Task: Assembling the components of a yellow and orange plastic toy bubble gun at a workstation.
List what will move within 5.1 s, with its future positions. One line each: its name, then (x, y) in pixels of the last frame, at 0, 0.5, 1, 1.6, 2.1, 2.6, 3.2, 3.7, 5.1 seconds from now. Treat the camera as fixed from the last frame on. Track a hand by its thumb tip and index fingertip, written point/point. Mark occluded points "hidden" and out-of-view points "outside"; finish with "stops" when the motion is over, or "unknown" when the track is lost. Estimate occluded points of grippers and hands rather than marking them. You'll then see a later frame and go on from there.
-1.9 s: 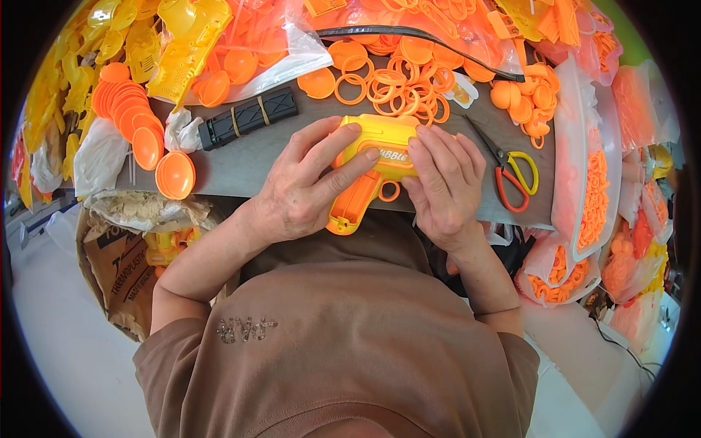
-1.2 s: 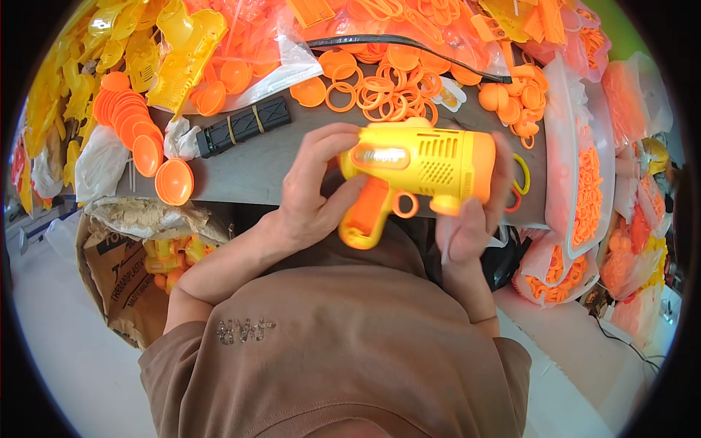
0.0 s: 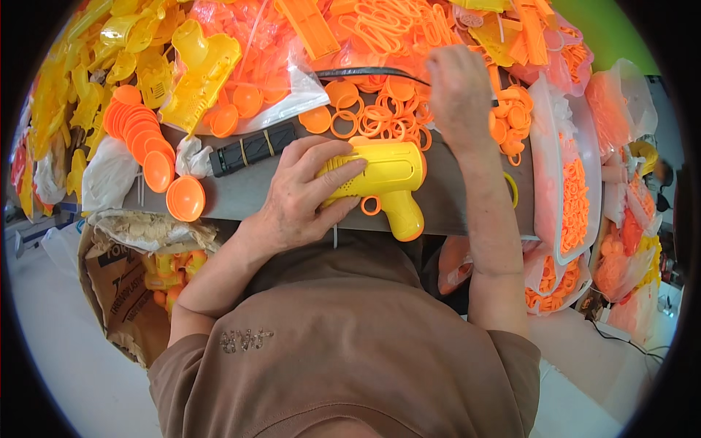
yellow and orange toy bubble gun: (372, 175) (367, 178) (369, 177) (374, 178) (375, 178) (387, 184) stops
yellow BUBBLE sticker: hidden hidden hidden hidden (461, 148) (418, 188) (399, 213) (413, 195) (499, 146)
left hand: (349, 199)/(362, 161) (349, 197)/(357, 155) (347, 202)/(375, 175) (348, 200)/(365, 159) (358, 195)/(365, 141) (398, 181)/(406, 144) (386, 205)/(392, 191) (405, 185)/(403, 170) (452, 112)/(456, 108)
right hand: (431, 65)/(435, 55) (402, 174)/(393, 165) (406, 177)/(390, 167) (449, 123)/(458, 120) (472, 155)/(479, 154) (431, 192)/(431, 198) (409, 227)/(420, 219) (419, 213)/(432, 194) (511, 161)/(504, 151)

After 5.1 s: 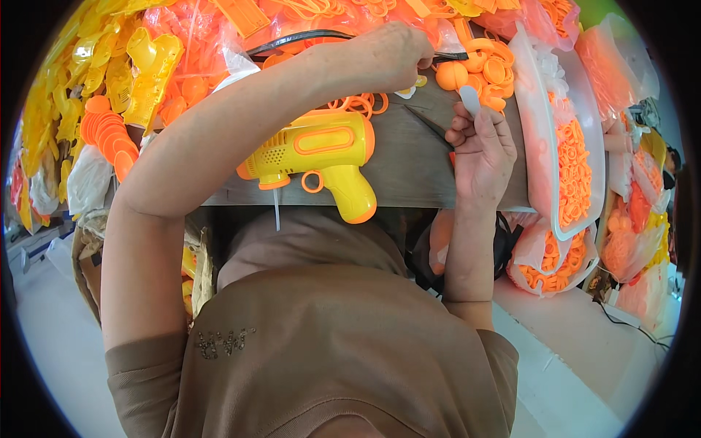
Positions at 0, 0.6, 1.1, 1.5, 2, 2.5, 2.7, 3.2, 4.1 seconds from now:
yellow and orange toy bubble gun: (315, 151) (315, 151) (311, 143) (312, 143) (312, 142) (314, 143) (315, 143) (315, 141) (328, 165)
orange oval trim ring: (324, 140) (324, 140) (328, 140) (333, 143) (334, 144) (333, 145) (333, 144) (333, 143) (341, 172)
yellow BUBBLE sticker: (469, 100) (391, 108) (385, 138) (336, 142) (336, 144) (336, 145) (336, 144) (335, 143) (343, 172)
left hand: (411, 68)/(417, 65) (379, 95)/(382, 76) (290, 173)/(306, 142) (296, 180)/(313, 146) (293, 179)/(313, 148) (290, 179)/(316, 149) (288, 179)/(315, 149) (290, 181)/(314, 149) (304, 195)/(289, 136)
right hand: (485, 116)/(476, 106) (396, 124)/(412, 104) (394, 147)/(404, 112) (351, 149)/(352, 110) (349, 152)/(352, 116) (353, 157)/(357, 128) (354, 144)/(356, 130) (356, 137)/(357, 119) (363, 169)/(374, 108)

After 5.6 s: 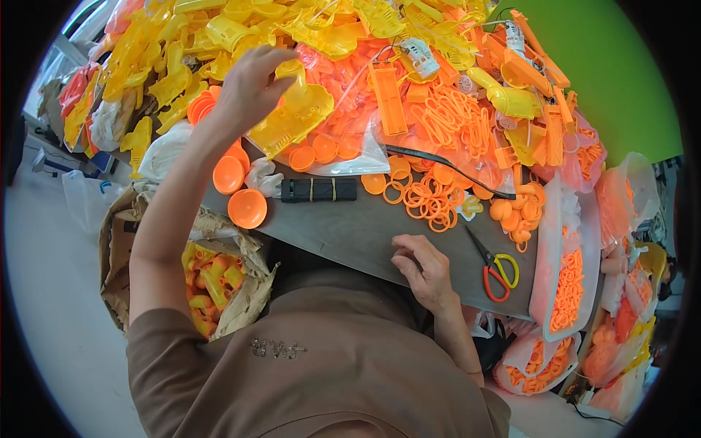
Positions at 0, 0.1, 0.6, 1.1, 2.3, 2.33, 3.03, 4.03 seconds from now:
yellow gun shell half: (291, 113) (291, 113) (290, 111) (384, 163) (407, 223) (407, 223) (403, 222) (406, 237)
white motor unit with wired orange battery box: (418, 57) (418, 57) (418, 57) (418, 57) (418, 57) (418, 57) (444, 38) (463, 45)
left hand: (290, 80)/(291, 62) (296, 55)/(295, 39) (284, 88)/(280, 55) (328, 150)/(333, 128) (385, 254)/(390, 222) (385, 254)/(389, 222) (379, 243)/(382, 220) (475, 60)/(461, 49)
right hand: (396, 257)/(396, 241) (403, 252)/(401, 240) (407, 243)/(402, 238) (396, 241)/(424, 204) (439, 135)/(444, 126) (434, 115)/(438, 106) (444, 49)/(457, 31) (472, 123)/(486, 108)

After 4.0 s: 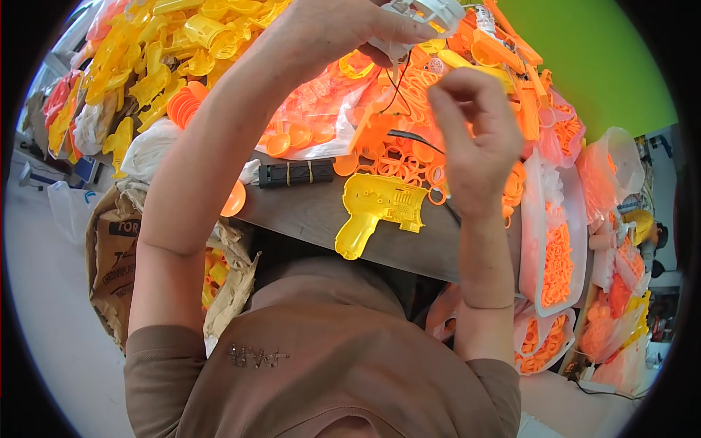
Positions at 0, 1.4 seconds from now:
white motor unit with wired orange battery box: (422, 19) (388, 38)
left hand: (433, 30)/(421, 24) (395, 28)/(396, 41)
right hand: (436, 89)/(448, 74) (333, 170)/(331, 134)

